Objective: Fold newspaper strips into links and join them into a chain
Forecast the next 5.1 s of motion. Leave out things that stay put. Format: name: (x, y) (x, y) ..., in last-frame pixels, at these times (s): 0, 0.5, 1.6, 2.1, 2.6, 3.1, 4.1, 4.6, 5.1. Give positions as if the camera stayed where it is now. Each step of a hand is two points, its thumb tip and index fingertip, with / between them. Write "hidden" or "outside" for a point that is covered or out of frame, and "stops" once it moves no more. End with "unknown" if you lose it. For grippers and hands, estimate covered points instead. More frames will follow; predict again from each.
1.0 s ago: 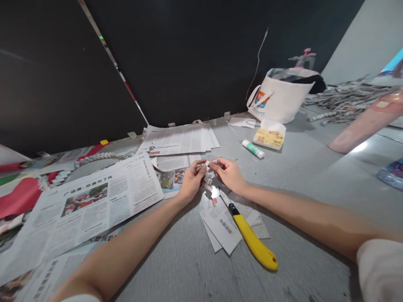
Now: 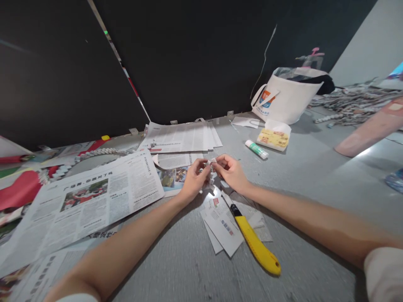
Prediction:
left hand: (213, 164)/(209, 163) (213, 164)/(206, 162) (211, 165)/(203, 166) (210, 164)/(200, 165) (212, 164)/(202, 166) (212, 164)/(203, 165) stops

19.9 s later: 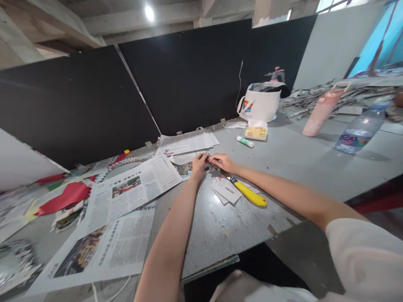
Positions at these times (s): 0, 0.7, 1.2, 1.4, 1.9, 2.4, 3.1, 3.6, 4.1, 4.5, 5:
right hand: (210, 161)/(207, 162) (211, 158)/(209, 159) (213, 153)/(213, 152) (213, 154)/(213, 154) (214, 154)/(214, 155) (213, 155)/(213, 151) (212, 157)/(212, 157) (213, 155)/(212, 158) (214, 152)/(213, 154) (214, 153)/(214, 155) (213, 154)/(214, 157)

